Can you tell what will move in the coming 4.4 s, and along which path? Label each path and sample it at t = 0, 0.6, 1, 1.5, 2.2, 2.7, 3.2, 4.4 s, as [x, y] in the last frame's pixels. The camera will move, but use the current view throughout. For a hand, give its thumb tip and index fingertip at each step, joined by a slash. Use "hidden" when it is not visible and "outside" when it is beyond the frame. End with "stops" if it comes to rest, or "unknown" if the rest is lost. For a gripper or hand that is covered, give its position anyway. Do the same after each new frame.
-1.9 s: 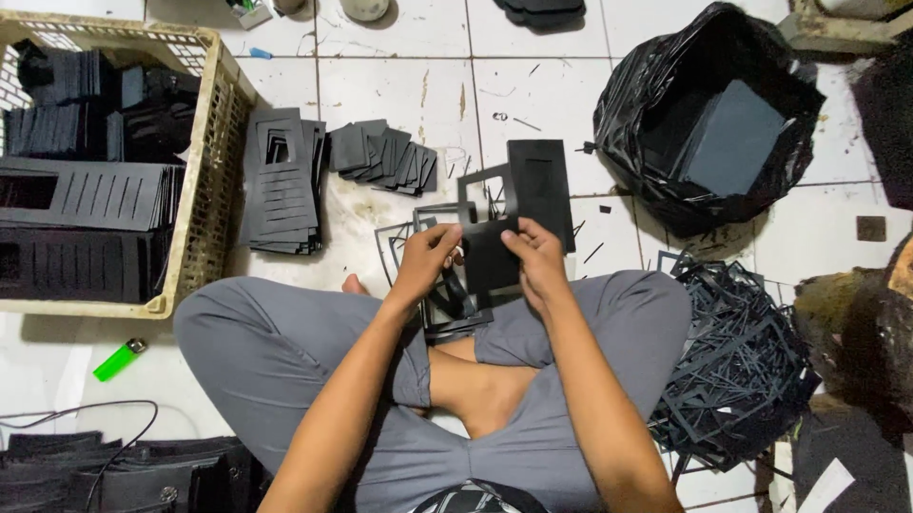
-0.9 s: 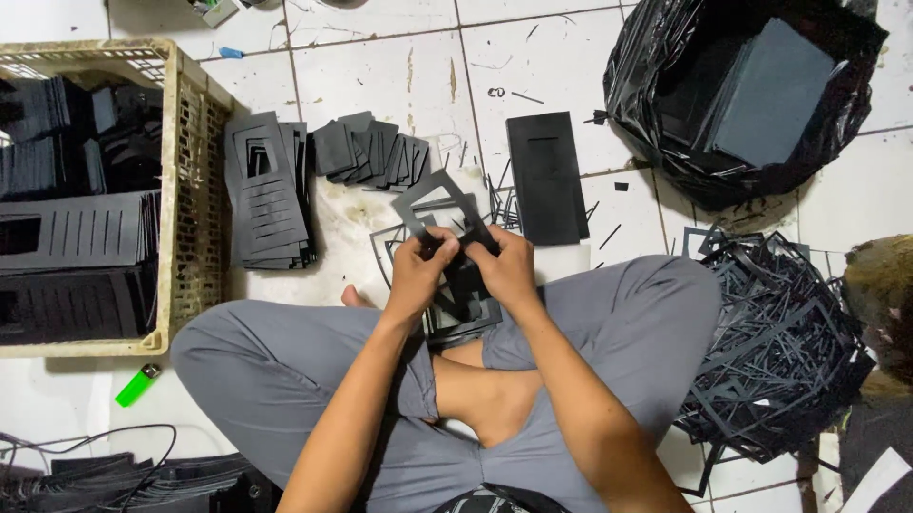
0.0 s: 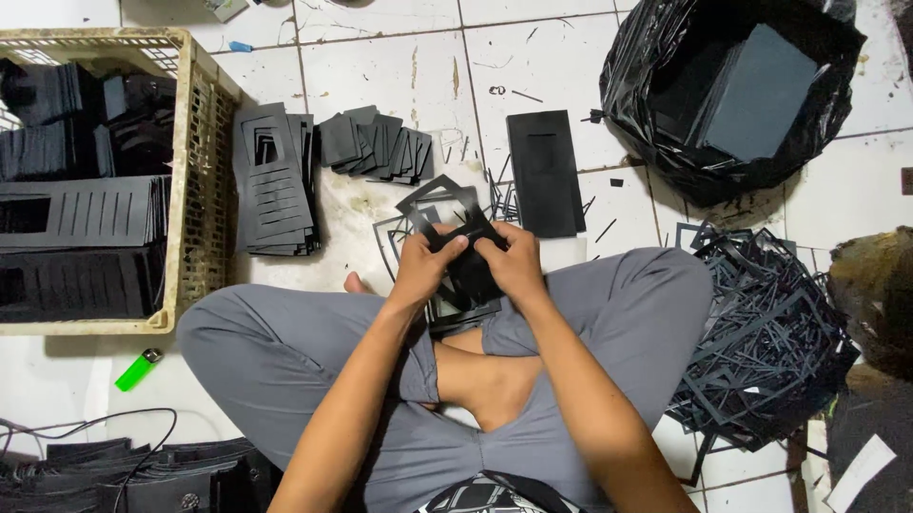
black slotted wallet panel: [461, 247] [464, 241] [458, 240] [456, 231] [453, 233] [457, 243] [449, 231] [461, 234]

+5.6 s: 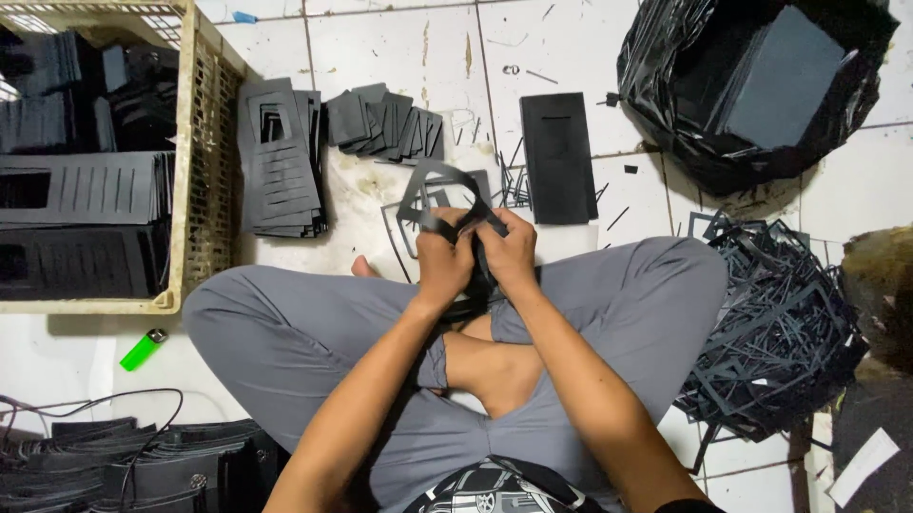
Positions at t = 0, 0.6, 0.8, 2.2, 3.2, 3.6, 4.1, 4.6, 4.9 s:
black slotted wallet panel: [465, 222] [459, 219] [465, 222] [448, 206] [449, 204] [452, 202] [458, 196] [457, 198] [465, 214]
left hand: [470, 228]/[475, 220] [469, 210]/[455, 222] [473, 221]/[458, 228] [464, 223]/[453, 219] [478, 224]/[456, 217] [481, 223]/[468, 210] [468, 211]/[458, 204] [432, 190]/[438, 211] [446, 195]/[433, 219]
right hand: [479, 221]/[478, 220] [478, 217]/[479, 216] [479, 216]/[481, 217] [479, 223]/[476, 220] [481, 222]/[476, 221] [486, 222]/[480, 225] [495, 215]/[489, 223] [496, 207]/[495, 195] [487, 214]/[488, 201]

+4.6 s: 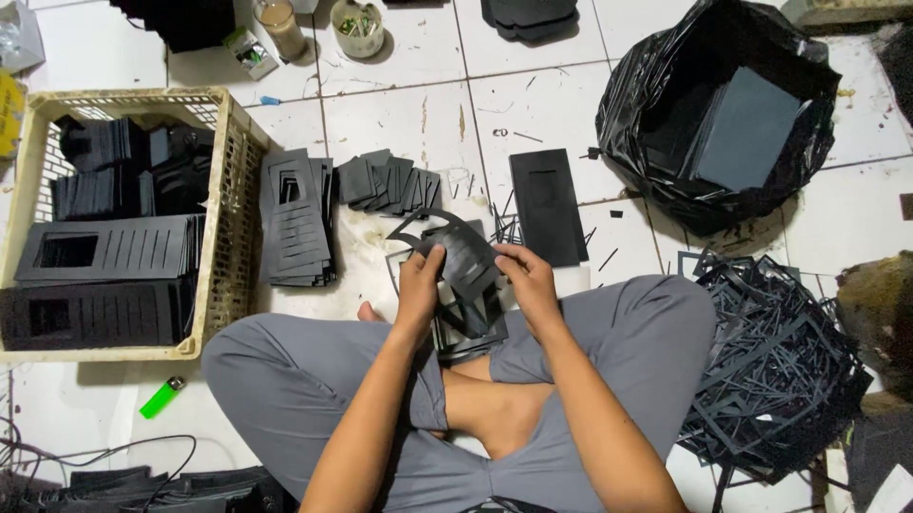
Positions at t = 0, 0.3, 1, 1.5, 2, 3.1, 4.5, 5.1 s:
black slotted wallet panel: [461, 254] [469, 268] [466, 259] [465, 282] [471, 276] [475, 269] [468, 260] [464, 252]
left hand: [438, 247]/[444, 266] [450, 251]/[440, 274] [440, 252]/[451, 270] [441, 248]/[457, 267] [475, 263]/[477, 278] [473, 269]/[469, 287] [473, 269]/[478, 279] [452, 254]/[464, 260]
right hand: [496, 261]/[495, 250] [488, 267]/[490, 256] [473, 284]/[472, 288] [478, 269]/[478, 264] [488, 262]/[486, 262] [486, 262]/[482, 263] [482, 269]/[482, 268] [517, 250]/[517, 240]

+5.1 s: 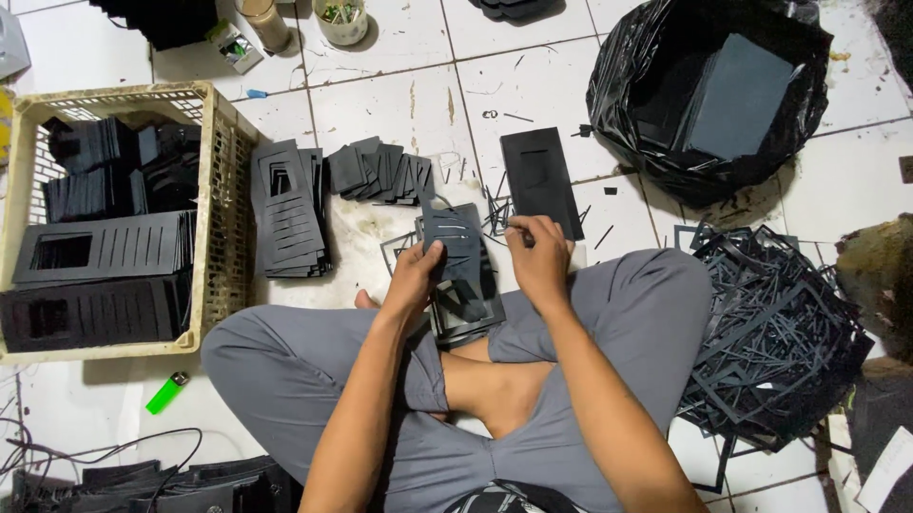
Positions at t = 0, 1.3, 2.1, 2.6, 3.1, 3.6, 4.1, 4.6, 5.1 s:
black slotted wallet panel: [452, 239] [445, 232] [443, 234] [442, 233] [454, 241] [447, 228] [468, 253] [370, 218] [277, 211]
left hand: [440, 242]/[453, 248] [437, 243]/[441, 234] [431, 241]/[435, 233] [437, 247]/[434, 236] [460, 256]/[461, 251] [430, 243]/[430, 232] [444, 258]/[455, 248] [350, 224]/[341, 206] [277, 240]/[260, 227]
right hand: [507, 235]/[506, 225] [498, 235]/[501, 217] [491, 236]/[487, 233] [455, 262]/[453, 257] [464, 258]/[463, 256] [502, 232]/[493, 237] [487, 248]/[488, 227] [456, 263]/[450, 241] [485, 252]/[486, 239]

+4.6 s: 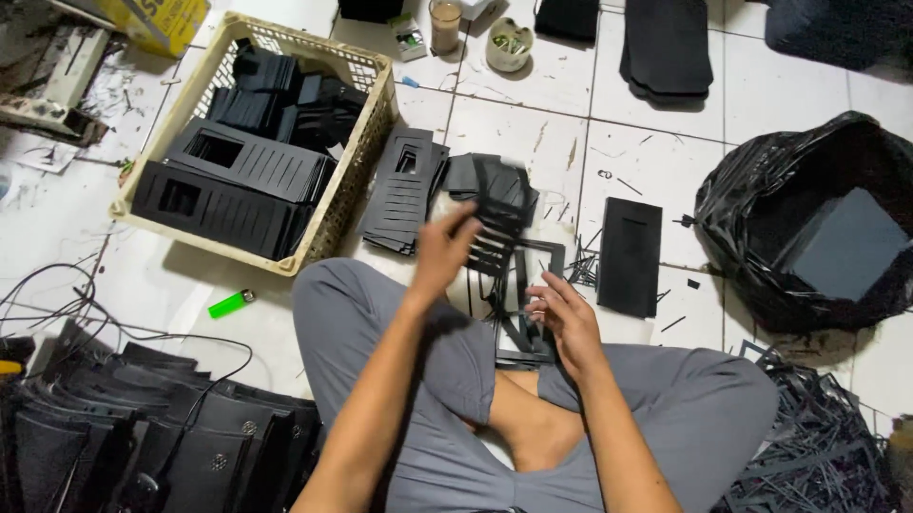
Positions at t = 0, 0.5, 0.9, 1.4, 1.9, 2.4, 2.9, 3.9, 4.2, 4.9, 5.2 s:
black slotted wallet panel: [494, 225] [405, 186] [414, 191] stops
black slotted wallet panel: [629, 256] [629, 256] [629, 256] [629, 256] [628, 250] [628, 252] [621, 258] [545, 291] [536, 295] stops
bunch of black offcut frames: [514, 302] [514, 302] [520, 297] [526, 289] [541, 288] stops
left hand: [479, 224]/[476, 205] [399, 210]/[388, 194] [502, 297]/[487, 271] [500, 284]/[488, 272] [507, 270]/[498, 269] [509, 255]/[507, 260] [518, 267]/[517, 271] [552, 285]/[547, 288] [544, 282]/[543, 293] [531, 275]/[528, 276] [544, 282]/[538, 283]
right hand: [548, 296]/[546, 273] [572, 296]/[575, 284] [540, 304]/[557, 288] [569, 292]/[576, 280] [629, 285]/[660, 283] [612, 287]/[659, 283] [611, 289]/[653, 281] [563, 300]/[562, 288] [554, 300]/[546, 294] [560, 299]/[557, 289] [563, 292]/[559, 287]

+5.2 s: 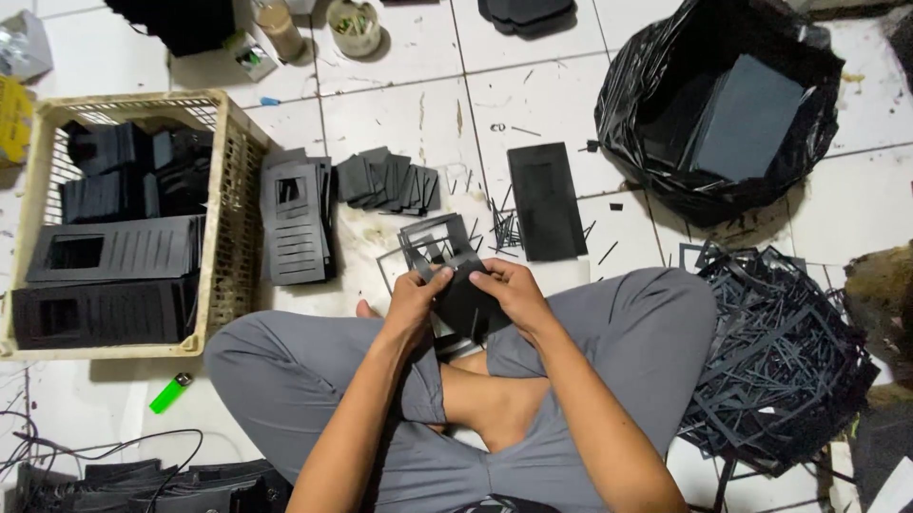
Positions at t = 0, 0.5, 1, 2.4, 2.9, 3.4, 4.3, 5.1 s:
black slotted wallet panel: [455, 281] [450, 272] [451, 266] [444, 267] [456, 268] [448, 269] [442, 264] [456, 263]
right hand: [467, 276]/[464, 271] [463, 276]/[463, 277] [469, 273]/[465, 270] [472, 277]/[470, 275] [468, 270]/[468, 268] [474, 270]/[471, 264] [476, 277]/[472, 278] [482, 267]/[483, 243]

